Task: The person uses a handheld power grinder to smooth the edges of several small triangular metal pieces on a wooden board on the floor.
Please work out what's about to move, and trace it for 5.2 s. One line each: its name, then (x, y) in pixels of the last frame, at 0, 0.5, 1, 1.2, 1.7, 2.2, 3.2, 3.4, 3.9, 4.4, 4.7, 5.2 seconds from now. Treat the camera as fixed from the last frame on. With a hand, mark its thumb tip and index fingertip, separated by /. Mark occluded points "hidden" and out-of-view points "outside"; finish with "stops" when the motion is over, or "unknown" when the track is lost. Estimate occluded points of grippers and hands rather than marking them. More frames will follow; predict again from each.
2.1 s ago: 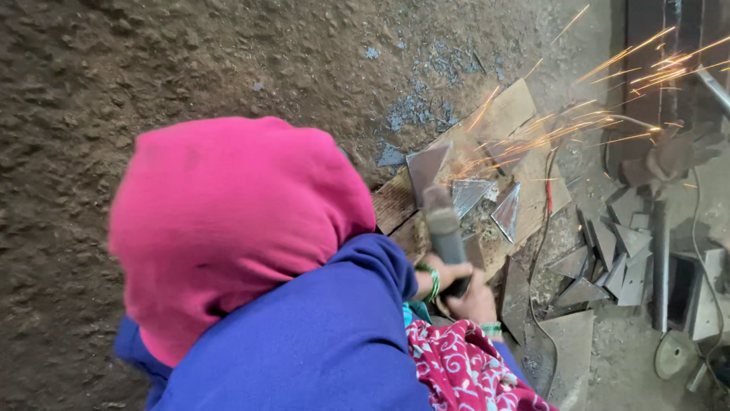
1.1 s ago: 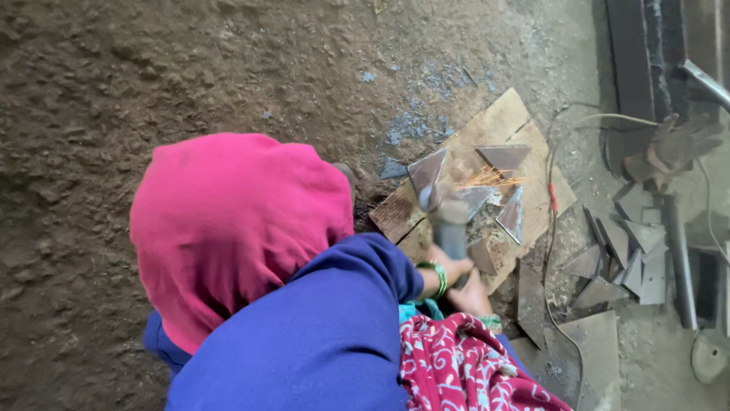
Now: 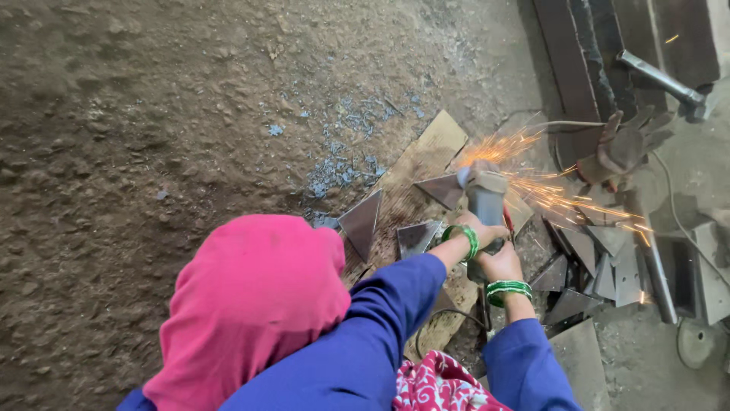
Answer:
gray handheld angle grinder: (485, 202) (494, 203) (475, 221) (467, 187) (458, 194) (450, 200) (429, 185) (459, 170) (449, 180) (436, 197) (432, 195) (425, 195)
left hand: (506, 235)/(467, 216) (513, 237)/(476, 217) (495, 263)/(450, 235) (492, 218)/(445, 189) (473, 236)/(432, 203) (466, 250)/(425, 213) (465, 207)/(430, 198) (488, 198)/(443, 185) (478, 210)/(437, 198) (459, 234)/(425, 211) (453, 227)/(433, 210) (447, 226)/(427, 211)
right hand: (471, 250)/(493, 241) (481, 248)/(491, 246) (465, 284)/(485, 265) (464, 240)/(474, 227) (453, 255)/(462, 244) (441, 261)/(448, 249) (452, 242)/(466, 216) (465, 226)/(473, 209) (456, 241)/(476, 216) (436, 255)/(458, 234) (427, 249)/(452, 229) (424, 250)/(453, 233)

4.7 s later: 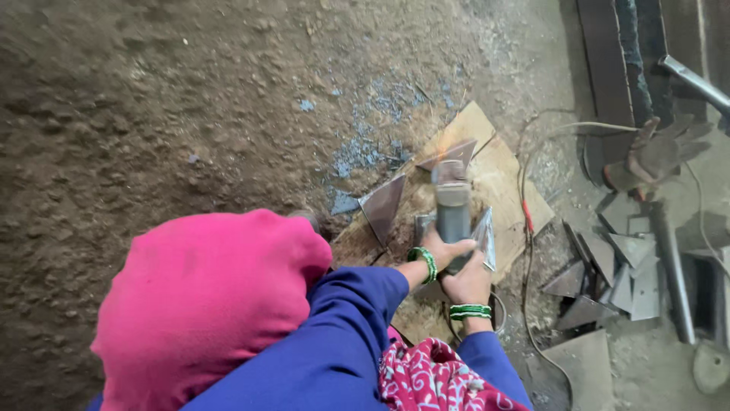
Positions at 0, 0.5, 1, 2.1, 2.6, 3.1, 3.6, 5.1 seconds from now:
gray handheld angle grinder: (453, 211) (446, 211) (449, 217) (440, 209) (449, 209) (455, 201) (441, 201) (455, 222)
left hand: (471, 246)/(451, 226) (465, 244)/(445, 226) (466, 250)/(446, 232) (461, 241)/(444, 224) (476, 236)/(445, 222) (482, 232)/(445, 214) (470, 227)/(434, 217) (466, 250)/(436, 219)
right hand: (442, 264)/(469, 248) (439, 265)/(470, 251) (442, 273)/(471, 259) (443, 269)/(469, 255) (455, 264)/(480, 249) (460, 258)/(486, 237) (453, 254)/(475, 228) (429, 264)/(453, 257)

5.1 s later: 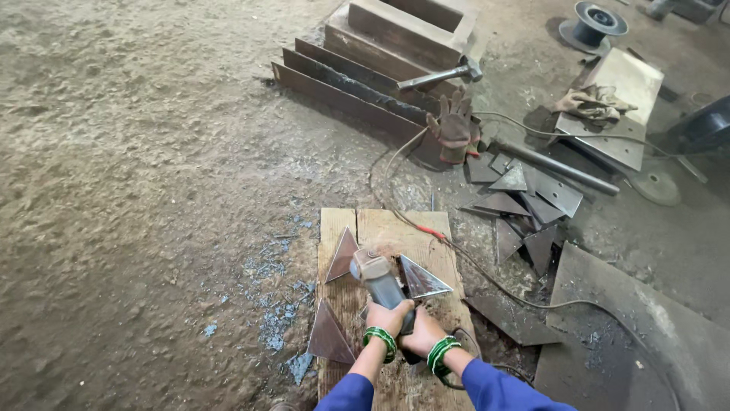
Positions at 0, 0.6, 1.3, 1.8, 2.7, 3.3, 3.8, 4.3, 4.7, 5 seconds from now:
gray handheld angle grinder: (384, 290) (387, 280) (392, 260) (395, 270) (379, 281) (388, 282) (400, 303) (369, 290) (382, 284) (384, 276)
left hand: (409, 300)/(376, 300) (418, 291)/(375, 293) (418, 271)/(379, 274) (422, 283)/(387, 290) (410, 290)/(387, 292) (416, 297)/(391, 298) (426, 320)/(394, 318) (404, 301)/(385, 304) (416, 295)/(388, 298) (411, 289)/(385, 287)
right hand: (397, 338)/(412, 312) (412, 330)/(417, 308) (414, 301)/(415, 286) (424, 317)/(427, 290) (415, 326)/(425, 293) (420, 331)/(429, 300) (432, 356)/(441, 324) (403, 335)/(414, 304) (410, 332)/(422, 299) (404, 327)/(419, 291)

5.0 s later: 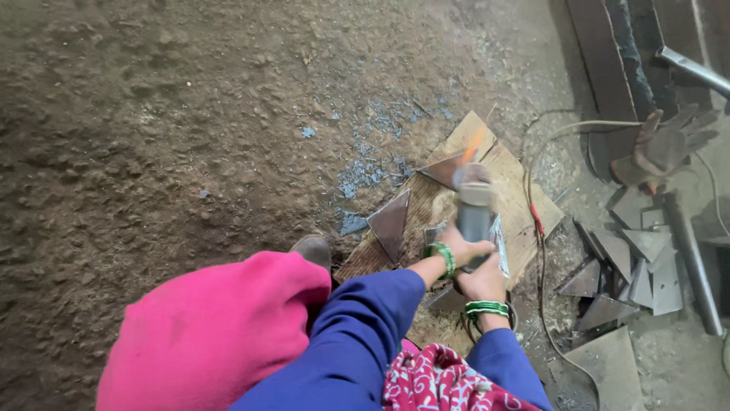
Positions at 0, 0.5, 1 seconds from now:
gray handheld angle grinder: (474, 212) (477, 201) (482, 195)
left hand: (489, 245)/(461, 219) (492, 236)/(460, 211) (498, 231)/(457, 205)
right hand: (453, 266)/(490, 250) (453, 256)/(489, 242) (458, 247)/(492, 236)

